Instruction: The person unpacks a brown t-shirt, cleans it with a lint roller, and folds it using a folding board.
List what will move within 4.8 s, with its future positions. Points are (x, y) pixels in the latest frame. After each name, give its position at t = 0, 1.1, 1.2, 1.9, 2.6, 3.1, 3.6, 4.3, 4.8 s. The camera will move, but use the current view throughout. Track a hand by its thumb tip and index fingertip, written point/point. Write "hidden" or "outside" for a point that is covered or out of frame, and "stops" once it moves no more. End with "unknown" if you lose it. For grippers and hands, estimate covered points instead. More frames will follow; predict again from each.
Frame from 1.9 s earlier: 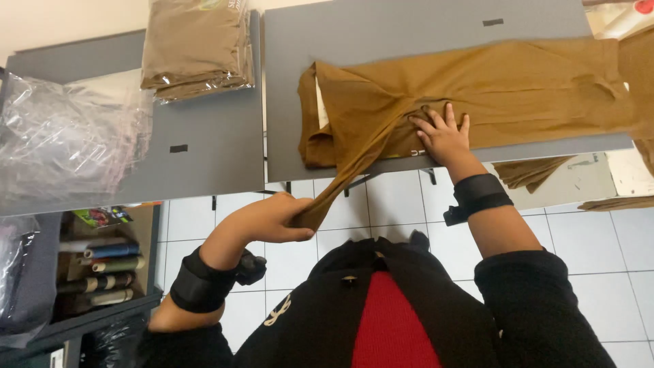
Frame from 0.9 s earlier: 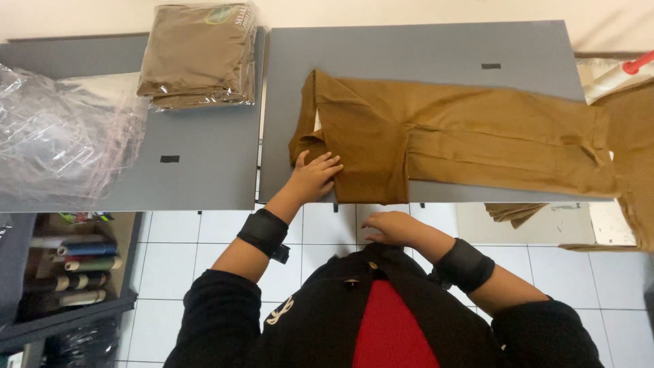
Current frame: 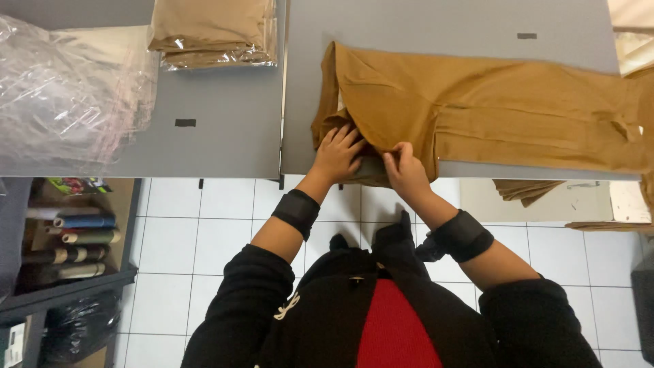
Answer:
brown long-sleeved t-shirt: (475, 110) (487, 122) (489, 122) (491, 117) (466, 136) (477, 128) (475, 126) (475, 126) (466, 128)
white folding board: (340, 102) (340, 102) (340, 102) (340, 102) (340, 102) (340, 102) (340, 102) (352, 103) (332, 116)
left hand: (360, 158)/(363, 138) (361, 160)/(367, 153) (361, 161)/(367, 154) (367, 163)/(370, 154) (389, 101)/(381, 101) (388, 108)/(385, 94) (443, 152)/(459, 136) (364, 123)/(351, 104) (325, 121)/(313, 123)
right hand: (393, 159)/(398, 148) (424, 215)/(427, 200) (435, 220)/(436, 201) (526, 286)/(528, 278) (570, 131)/(577, 130) (585, 126)/(583, 116) (586, 143)/(581, 121) (619, 145)/(636, 137) (607, 137)/(633, 125)

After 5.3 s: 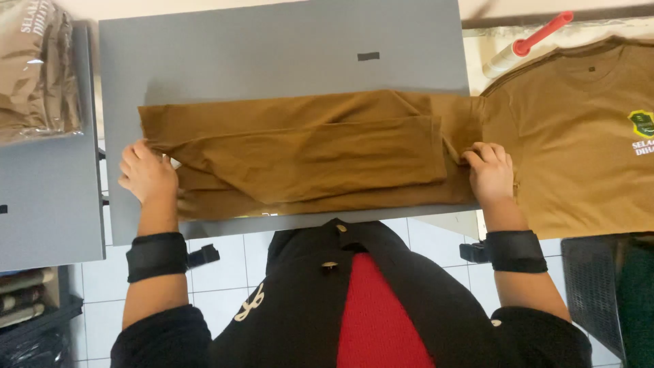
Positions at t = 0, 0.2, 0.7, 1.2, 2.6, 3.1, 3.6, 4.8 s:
brown long-sleeved t-shirt: (312, 153) (306, 157) (311, 151) (322, 149) (371, 145) (377, 149) (383, 153) (345, 152)
white folding board: (173, 162) (167, 163) (167, 163) (174, 164) (73, 194) outside outside (147, 212)
left hand: (177, 160)/(154, 150) (258, 197)/(251, 175) (265, 206)/(270, 190) (182, 167)/(167, 158) outside outside (9, 200)/outside (261, 180)/(228, 158)
right hand: (474, 162)/(464, 154) (472, 160)/(463, 148) (486, 161)/(474, 144) (427, 168)/(426, 140) (454, 151)/(479, 130) unknown

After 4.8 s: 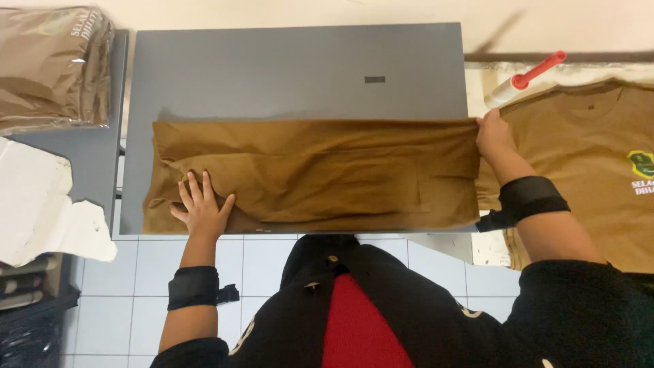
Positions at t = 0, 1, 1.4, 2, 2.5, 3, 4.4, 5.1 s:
brown long-sleeved t-shirt: (317, 175) (316, 163) (314, 162) (311, 164) (307, 165) (309, 162) (307, 160) (304, 156)
left hand: (232, 193)/(203, 169) (235, 169)/(209, 141) (233, 167)/(207, 141) (234, 170)/(209, 144) (234, 170)/(210, 142) (234, 167)/(210, 139) stops
right hand: (479, 115)/(487, 118) (467, 174)/(472, 174) (494, 169)/(493, 170) (467, 196)/(471, 190) (477, 196)/(477, 194) (470, 190)/(478, 186) (512, 204)/(511, 205) (441, 274)/(438, 271)

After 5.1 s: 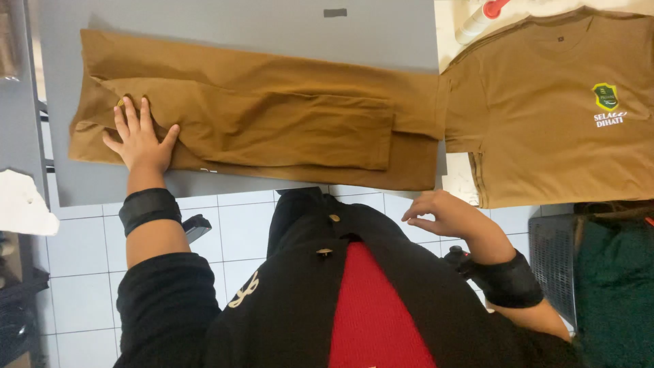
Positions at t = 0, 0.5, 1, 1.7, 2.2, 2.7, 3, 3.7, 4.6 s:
brown long-sleeved t-shirt: (261, 114) (262, 118) (258, 120) (266, 114) (274, 108) (274, 112) (273, 112) (278, 102) (288, 109)
left hand: (177, 128)/(143, 97) (180, 128)/(145, 97) (181, 131)/(148, 100) (182, 126)/(148, 96) (188, 124)/(152, 93) (191, 126)/(155, 97) (191, 126)/(155, 99) (194, 120)/(159, 94) (218, 133)/(198, 108)
right hand: (410, 225)/(407, 222) (406, 177)/(403, 159) (430, 174)/(414, 160) (394, 189)/(391, 166) (400, 180)/(404, 179) (432, 126)/(437, 127) (411, 157)/(418, 158) (426, 144)/(426, 146) (463, 115)/(483, 118)

